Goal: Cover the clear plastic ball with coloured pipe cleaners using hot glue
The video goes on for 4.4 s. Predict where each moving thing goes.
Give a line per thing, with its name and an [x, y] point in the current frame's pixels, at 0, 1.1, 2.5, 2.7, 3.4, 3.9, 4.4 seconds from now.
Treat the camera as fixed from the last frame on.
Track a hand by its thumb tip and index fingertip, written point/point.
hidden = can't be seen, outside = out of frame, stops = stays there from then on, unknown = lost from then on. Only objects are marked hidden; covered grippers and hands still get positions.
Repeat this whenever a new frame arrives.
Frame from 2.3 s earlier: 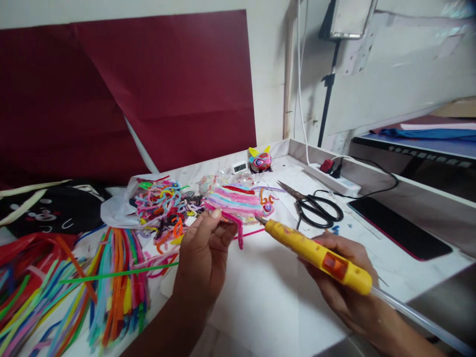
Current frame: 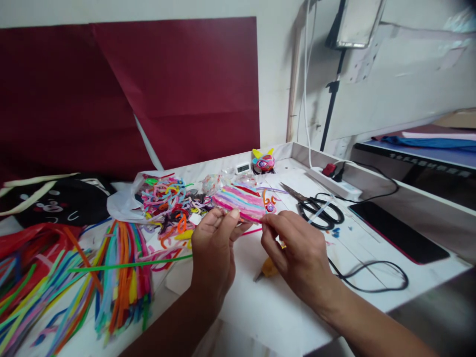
ball covered in striped pipe cleaners: [240, 203] [246, 206] [248, 208] [248, 209] [249, 209] [247, 210] [246, 204]
left hand: [241, 210]/[232, 217] [244, 211]/[236, 218] [240, 211]/[233, 215] [240, 211]/[233, 215] [233, 210]/[231, 212] [224, 208]/[225, 207] [249, 216]/[247, 216]
right hand: [266, 228]/[260, 230] [266, 222]/[264, 227] [260, 228]/[270, 226] [262, 228]/[272, 225] [261, 226]/[276, 208] [255, 232]/[257, 193] [250, 223]/[258, 190]

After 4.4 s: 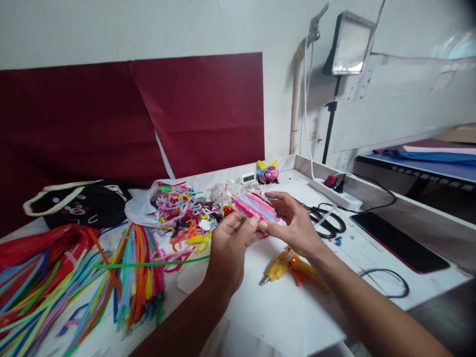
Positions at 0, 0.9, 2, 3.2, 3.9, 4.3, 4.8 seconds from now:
ball covered in striped pipe cleaners: [254, 208] [258, 213] [256, 214] [237, 214] [235, 220] stops
yellow hot glue gun: [286, 264] [286, 264] [286, 264] [294, 238] [287, 228] [289, 240] [288, 240]
left hand: [258, 217]/[256, 218] [260, 218]/[258, 216] [254, 216]/[249, 217] [228, 220]/[224, 222] [230, 225]/[226, 228] [233, 227]/[232, 229] [236, 227]/[235, 227]
right hand: [258, 225]/[265, 197] [261, 229]/[267, 203] [264, 224]/[267, 205] [314, 257]/[307, 245] [280, 246]/[279, 241] [283, 257]/[279, 245] [282, 257]/[280, 245]

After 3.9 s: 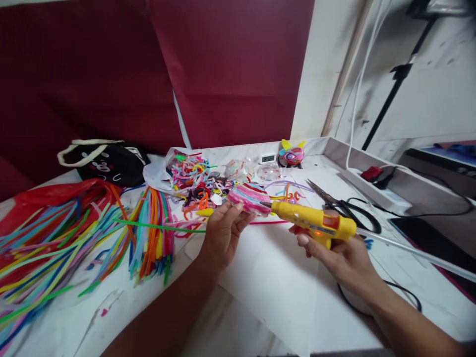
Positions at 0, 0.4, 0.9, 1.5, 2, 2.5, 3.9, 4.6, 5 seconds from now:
yellow hot glue gun: [312, 219] [311, 232] [309, 232] [308, 234] [307, 236] stops
left hand: [244, 204]/[239, 206] [247, 206]/[245, 208] [250, 207]/[249, 206] [252, 208]/[251, 208] [251, 208]/[249, 209] [253, 209]/[251, 209] [252, 209]/[250, 209] [252, 209]/[251, 209] [248, 208]/[245, 210]
right hand: [299, 237]/[297, 231] [299, 249]/[297, 235] stops

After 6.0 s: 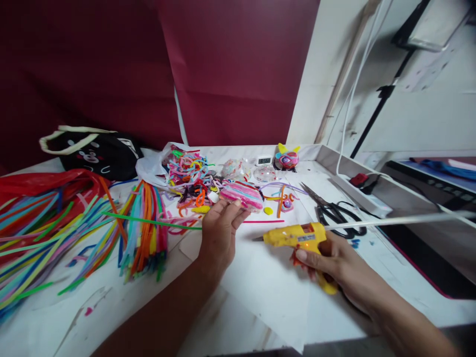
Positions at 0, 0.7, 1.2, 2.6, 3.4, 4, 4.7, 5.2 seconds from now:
ball covered in striped pipe cleaners: [242, 196] [244, 198] [245, 198] [248, 200] [254, 202] [252, 204] [253, 204] [257, 204]
yellow hot glue gun: [300, 240] [278, 260] stops
left hand: [243, 202]/[235, 206] [247, 204]/[239, 209] [252, 206]/[245, 210] [257, 211]/[249, 213] [259, 213]/[254, 211] [265, 215]/[254, 211] stops
right hand: [293, 253]/[296, 249] [280, 228]/[279, 228] [258, 217]/[258, 219] [261, 219]/[262, 223] [263, 218]/[267, 198] [259, 220]/[265, 201] [258, 219]/[269, 202] [262, 222]/[269, 202]

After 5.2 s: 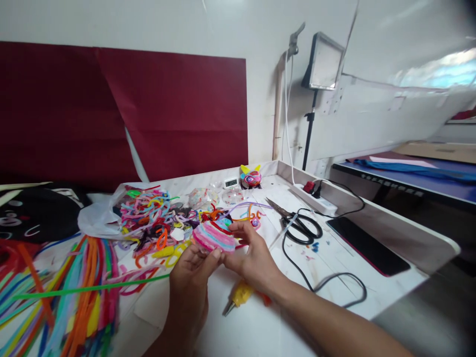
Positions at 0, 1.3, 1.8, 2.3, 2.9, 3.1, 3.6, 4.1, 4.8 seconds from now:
ball covered in striped pipe cleaners: [215, 238] [214, 235] [213, 236] [213, 237] [212, 244] [208, 242] [204, 239] [211, 236] [208, 233]
left hand: [223, 251]/[212, 248] [221, 252]/[209, 247] [222, 250]/[210, 247] [221, 248]/[210, 246] [209, 241]/[203, 243] [202, 238]/[198, 239] [206, 241]/[200, 240] [221, 250]/[211, 254] [201, 236]/[198, 236]
right hand: [222, 257]/[229, 232] [219, 259]/[229, 228] [217, 259]/[230, 229] [216, 260]/[231, 232] [219, 261]/[227, 235] [219, 262]/[225, 237] [228, 251]/[223, 244] [226, 253]/[223, 253] [250, 256]/[252, 270]

